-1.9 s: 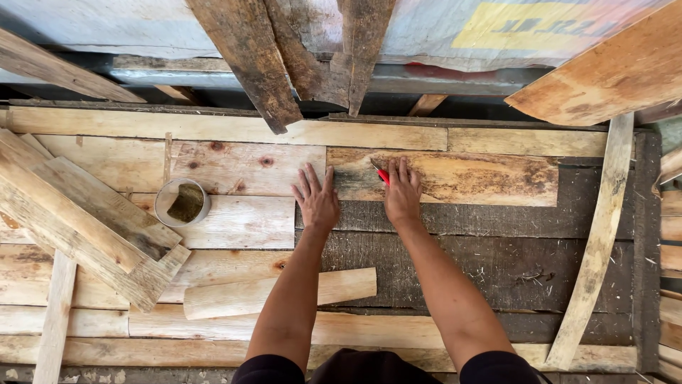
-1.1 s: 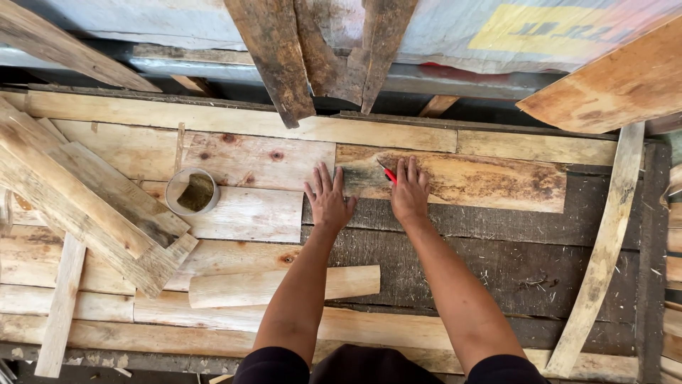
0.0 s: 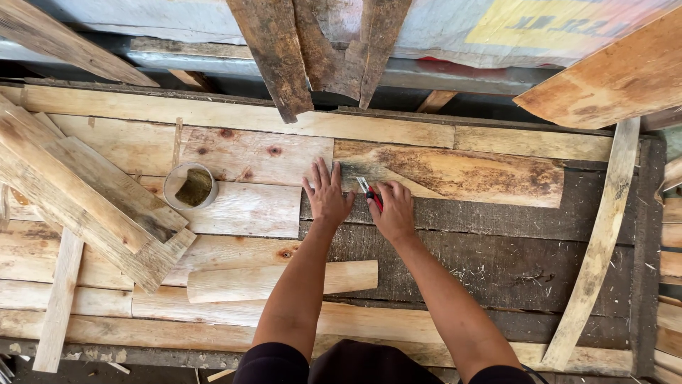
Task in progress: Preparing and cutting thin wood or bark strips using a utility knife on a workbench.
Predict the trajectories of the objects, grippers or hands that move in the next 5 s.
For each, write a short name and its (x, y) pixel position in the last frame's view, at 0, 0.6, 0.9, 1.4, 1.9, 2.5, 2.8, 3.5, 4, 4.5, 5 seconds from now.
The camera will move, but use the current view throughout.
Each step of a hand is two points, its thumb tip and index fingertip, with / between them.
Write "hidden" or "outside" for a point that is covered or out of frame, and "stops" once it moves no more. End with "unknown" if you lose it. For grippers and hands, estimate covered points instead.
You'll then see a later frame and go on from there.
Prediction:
pale curved wood veneer strip: (274, 282) (274, 282) (274, 282) (274, 282) (274, 282) (274, 282) (274, 282) (278, 274) (295, 265) stops
left hand: (353, 191)/(334, 161) (351, 189)/(333, 161) (342, 190)/(333, 164) (354, 229)/(346, 206) (363, 258)/(355, 236) (374, 291)/(369, 269) (371, 298)/(366, 276) (312, 304)/(306, 289) (224, 297)/(222, 290) (201, 296)/(200, 288) (186, 281)/(184, 274)
right hand: (369, 201)/(379, 183) (369, 201)/(381, 185) (370, 202)/(381, 185) (379, 233)/(386, 215) (380, 257)/(398, 217) (408, 269)/(415, 233) (410, 271)/(414, 241) (351, 277)/(357, 272) (254, 289)/(260, 286) (217, 300)/(220, 294) (213, 285)/(215, 278)

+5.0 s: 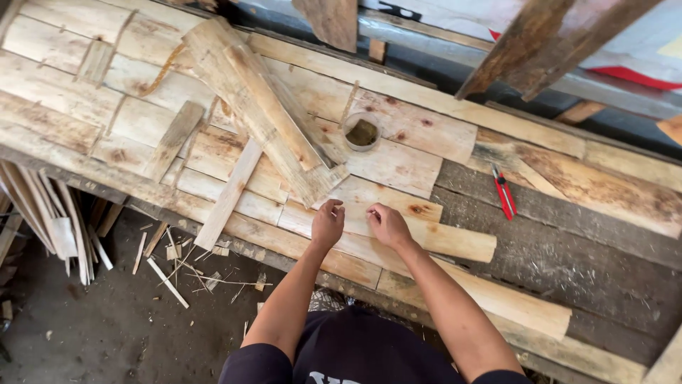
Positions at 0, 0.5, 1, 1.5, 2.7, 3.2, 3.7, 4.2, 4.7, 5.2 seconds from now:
plastic cup with sponge: (361, 132) (361, 132) (361, 132) (361, 132) (361, 132) (361, 132) (368, 143) (398, 175) (416, 199) (430, 212)
long brown paper tape strip: (163, 71) (163, 71) (163, 71) (163, 74) (217, 126) (236, 159) (260, 169) (295, 176) (290, 175) (303, 185)
left hand: (343, 208)/(340, 204) (296, 177)/(294, 175) (241, 139)/(228, 124) (238, 128)/(233, 119) (252, 180)/(257, 175) (275, 162)/(282, 169) (315, 165)/(316, 174) (375, 187)/(372, 197) (387, 210)/(382, 217) (402, 218)/(398, 226)
right hand: (369, 216)/(369, 212) (326, 182)/(329, 167) (258, 169)/(269, 128) (267, 167)/(283, 132) (268, 162)/(265, 163) (298, 167)/(305, 174) (372, 154)/(388, 148) (409, 186)/(417, 176) (426, 211)/(433, 204) (438, 226)/(444, 220)

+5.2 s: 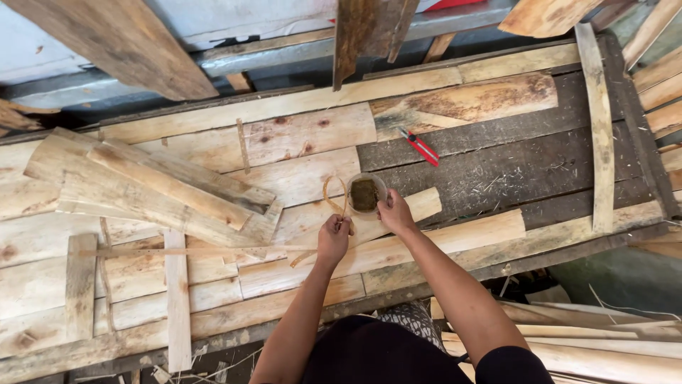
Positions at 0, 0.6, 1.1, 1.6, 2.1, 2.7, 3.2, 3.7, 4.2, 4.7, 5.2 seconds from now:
plastic cup with sponge: (365, 194) (448, 171) (487, 161) stops
long brown paper tape strip: (245, 250) (322, 232) (354, 226) (351, 227) (352, 223) (351, 223) (348, 223) (343, 221) (339, 225) (358, 219) (374, 213)
left hand: (347, 217)/(349, 225) (426, 189)/(426, 196) (456, 177)/(456, 186) (411, 174)/(410, 180) (442, 189)/(441, 174) (437, 187)/(439, 172) (453, 190)/(450, 188) (451, 189)/(448, 190) (438, 190)/(445, 182) (476, 174)/(466, 172) (498, 161)/(495, 162)
right hand: (379, 200)/(380, 192) (470, 175)/(469, 168) (505, 154)/(507, 143) (457, 177)/(455, 182) (442, 186)/(438, 187) (448, 185)/(447, 188) (453, 187)/(452, 191) (453, 187)/(452, 191) (462, 171)/(456, 173) (479, 163)/(478, 162) (516, 157)/(504, 148)

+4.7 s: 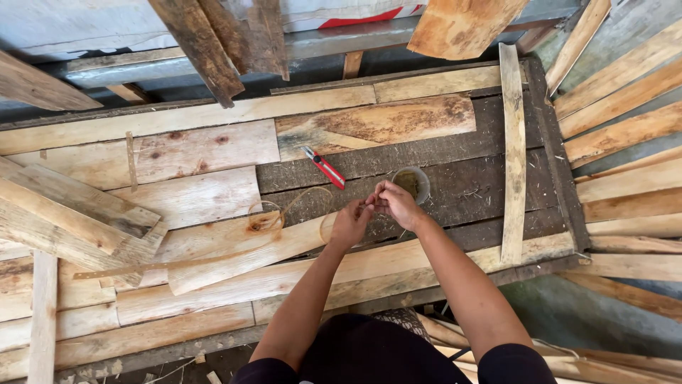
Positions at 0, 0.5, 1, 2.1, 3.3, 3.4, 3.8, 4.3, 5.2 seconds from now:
long brown paper tape strip: (245, 250) (266, 245) stops
left hand: (371, 206)/(367, 202) (404, 190)/(403, 190) (421, 188)/(416, 186) (409, 187)/(406, 183) (406, 191)/(404, 188) (405, 191)/(403, 187) (405, 193)/(404, 180) (406, 187)/(404, 179) (405, 190)/(405, 185)
right hand: (381, 193)/(378, 192) (423, 187)/(412, 176) (424, 179)/(423, 179) (416, 181)/(428, 175) (414, 180)/(425, 179) (414, 181)/(425, 179) (414, 182)/(424, 180) (411, 184)/(424, 175) (410, 186)/(424, 177)

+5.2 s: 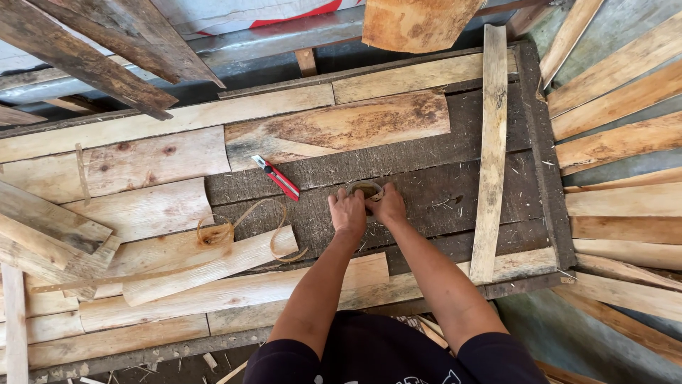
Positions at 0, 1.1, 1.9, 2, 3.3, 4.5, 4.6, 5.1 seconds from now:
short brown paper tape piece: (371, 198) (364, 210) (359, 218) (358, 219) (346, 168) (342, 119) stops
left hand: (357, 208)/(358, 201) (354, 217)/(355, 212) (350, 231)/(343, 227) (346, 235)/(341, 229) (336, 191)/(333, 189) (333, 120)/(324, 104) stops
right hand: (365, 202)/(383, 191) (364, 204)/(383, 198) (366, 205)/(382, 198) (367, 204)/(383, 197) (355, 147)/(359, 146) (348, 113)/(352, 113) (348, 112)/(352, 112) (347, 108)/(349, 105)

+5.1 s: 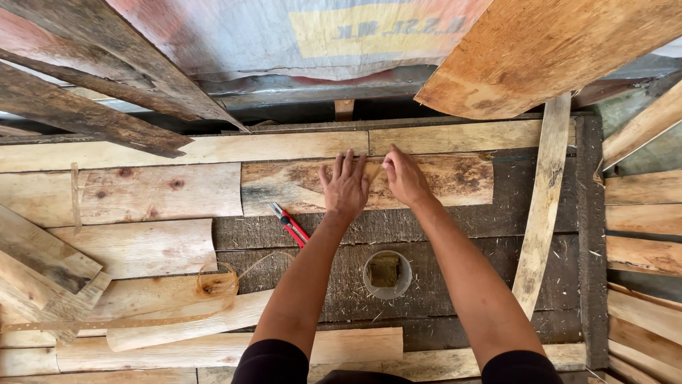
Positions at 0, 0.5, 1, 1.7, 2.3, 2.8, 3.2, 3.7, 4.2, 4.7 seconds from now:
short brown paper tape piece: (376, 174) (380, 158) (378, 152) (376, 151) (375, 153) stops
right hand: (384, 163)/(387, 159) (390, 138)/(393, 137) (385, 132)/(389, 132) (385, 130)/(386, 130) (381, 131)/(384, 131) (381, 132)/(385, 132) (380, 133)/(384, 133) (379, 132)/(382, 131) (369, 131)/(372, 131) (368, 133)/(372, 134)

